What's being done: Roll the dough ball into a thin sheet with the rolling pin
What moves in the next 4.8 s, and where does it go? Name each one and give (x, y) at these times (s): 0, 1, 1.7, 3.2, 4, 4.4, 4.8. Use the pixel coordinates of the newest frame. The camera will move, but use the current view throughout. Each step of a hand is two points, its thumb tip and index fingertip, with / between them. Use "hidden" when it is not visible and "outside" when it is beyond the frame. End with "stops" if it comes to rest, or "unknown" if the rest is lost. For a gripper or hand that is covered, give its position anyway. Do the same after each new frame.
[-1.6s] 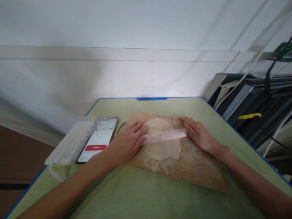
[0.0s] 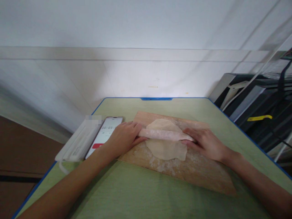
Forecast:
floured wooden rolling pin: (165, 135) (166, 135) (165, 136) (164, 137) (164, 139) (163, 142) (160, 143)
left hand: (148, 138)/(140, 133) (147, 138)/(140, 133) (148, 138)/(141, 133) (147, 139)/(139, 135) (144, 137)/(143, 137) (145, 141)/(144, 135) (145, 149)/(146, 128)
right hand: (183, 141)/(182, 138) (186, 136)/(184, 140) (187, 137)/(186, 141) (187, 138)/(183, 140) (187, 144)/(188, 149) (186, 149)/(184, 146) (191, 164)/(174, 146)

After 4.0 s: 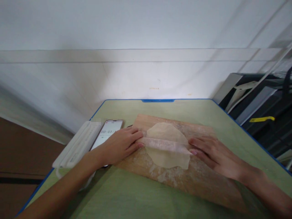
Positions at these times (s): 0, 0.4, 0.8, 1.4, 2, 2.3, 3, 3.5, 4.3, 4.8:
floured wooden rolling pin: (165, 145) (164, 148) (161, 150) (162, 150) (162, 149) (159, 151) (156, 155) (158, 153) (159, 148) (158, 149)
left hand: (144, 143)/(143, 143) (146, 147)/(144, 140) (145, 156)/(147, 132) (146, 148)/(148, 132) (146, 148)/(149, 131) (141, 150)/(149, 136) (142, 148)/(144, 133) (143, 138)/(148, 130) (148, 130)/(154, 122) (149, 133)/(154, 125)
right hand: (191, 151)/(191, 156) (189, 157)/(187, 153) (195, 175)/(176, 154) (191, 163)/(174, 152) (191, 164)/(176, 158) (191, 177)/(177, 177) (196, 196)/(172, 170) (196, 183)/(172, 163) (168, 173)/(158, 139) (165, 178)/(159, 140)

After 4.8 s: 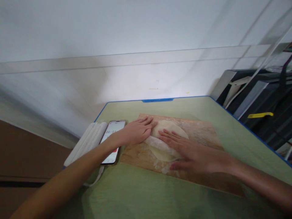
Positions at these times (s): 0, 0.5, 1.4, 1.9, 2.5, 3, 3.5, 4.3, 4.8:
floured wooden rolling pin: (160, 144) (160, 146) (160, 158) (162, 153) (161, 160) (161, 162) (162, 157) (162, 163) (164, 154)
left hand: (150, 130)/(155, 123) (151, 134)/(156, 124) (156, 150)/(161, 137) (153, 136)/(159, 128) (157, 150)/(161, 137) (157, 153)/(163, 139) (158, 142)/(161, 130) (154, 158)/(160, 142) (151, 145)/(154, 133)
right hand: (167, 168)/(160, 136) (166, 169)/(162, 135) (164, 186)/(161, 144) (169, 154)/(164, 130) (166, 189)/(160, 141) (167, 187)/(158, 145) (167, 161)/(161, 135) (166, 182)/(157, 145) (168, 142)/(163, 125)

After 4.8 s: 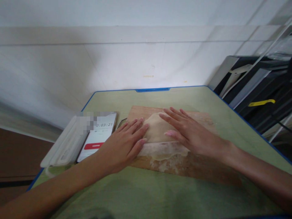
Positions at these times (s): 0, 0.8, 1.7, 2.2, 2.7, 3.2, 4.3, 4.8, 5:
floured wooden rolling pin: (160, 148) (159, 164) (157, 152) (157, 159) (156, 160) (160, 140) (157, 142) (152, 150) (151, 152)
left hand: (146, 140)/(149, 126) (156, 186)/(158, 145) (146, 149)/(149, 129) (146, 168)/(155, 138) (138, 168)/(149, 145) (159, 130)/(159, 112) (164, 120)/(161, 107) (152, 124)/(154, 115) (147, 127)/(151, 117)
right hand: (165, 136)/(160, 117) (168, 177)/(157, 139) (169, 147)/(160, 126) (170, 173)/(157, 138) (178, 173)/(159, 144) (177, 171)/(157, 147) (170, 208)/(143, 195) outside outside

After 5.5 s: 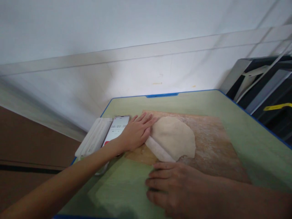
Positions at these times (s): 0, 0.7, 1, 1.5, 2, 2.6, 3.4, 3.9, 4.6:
floured wooden rolling pin: (157, 150) (161, 144) (154, 152) (153, 149) (167, 141) (168, 135) (165, 133) (162, 131) (158, 130)
left hand: (149, 128)/(157, 118) (170, 122)/(168, 112) (156, 126)/(159, 118) (150, 126)/(152, 119) (156, 141)/(151, 135) (155, 157)/(167, 141) (158, 169)/(172, 145) (154, 161)/(169, 140) (150, 158)/(162, 136)
right hand: (158, 209)/(155, 207) (168, 203)/(149, 192) outside/(140, 214) (159, 188)/(149, 175) (194, 144)/(177, 142) (180, 123)/(168, 114) (155, 119)/(150, 111) (153, 115)/(148, 109) (147, 110)/(146, 105)

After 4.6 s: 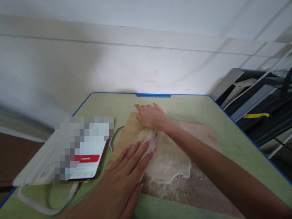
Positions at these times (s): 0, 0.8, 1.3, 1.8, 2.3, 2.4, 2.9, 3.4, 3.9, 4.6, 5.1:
floured wooden rolling pin: (150, 142) (148, 142) (151, 144) (158, 142) (151, 140) (150, 139) (147, 139) (144, 137) (141, 137) (134, 134) (148, 138)
left hand: (139, 183)/(157, 156) (131, 184)/(146, 154) (138, 191)/(159, 163) (161, 181)/(166, 152) (162, 178)/(164, 147) (159, 178)/(164, 147) (153, 173)/(161, 142) (148, 170)/(154, 137) (139, 164)/(146, 134) (129, 157)/(134, 131) (146, 171)/(155, 146)
right hand: (138, 114)/(136, 107) (135, 113)/(132, 107) (145, 115)/(141, 105) (149, 116)/(143, 106) (139, 113)/(137, 101) (138, 113)/(137, 101) (131, 112)/(137, 107) (128, 111)/(135, 108) (125, 112)/(131, 106) (120, 110)/(124, 105) (137, 118)/(138, 110)

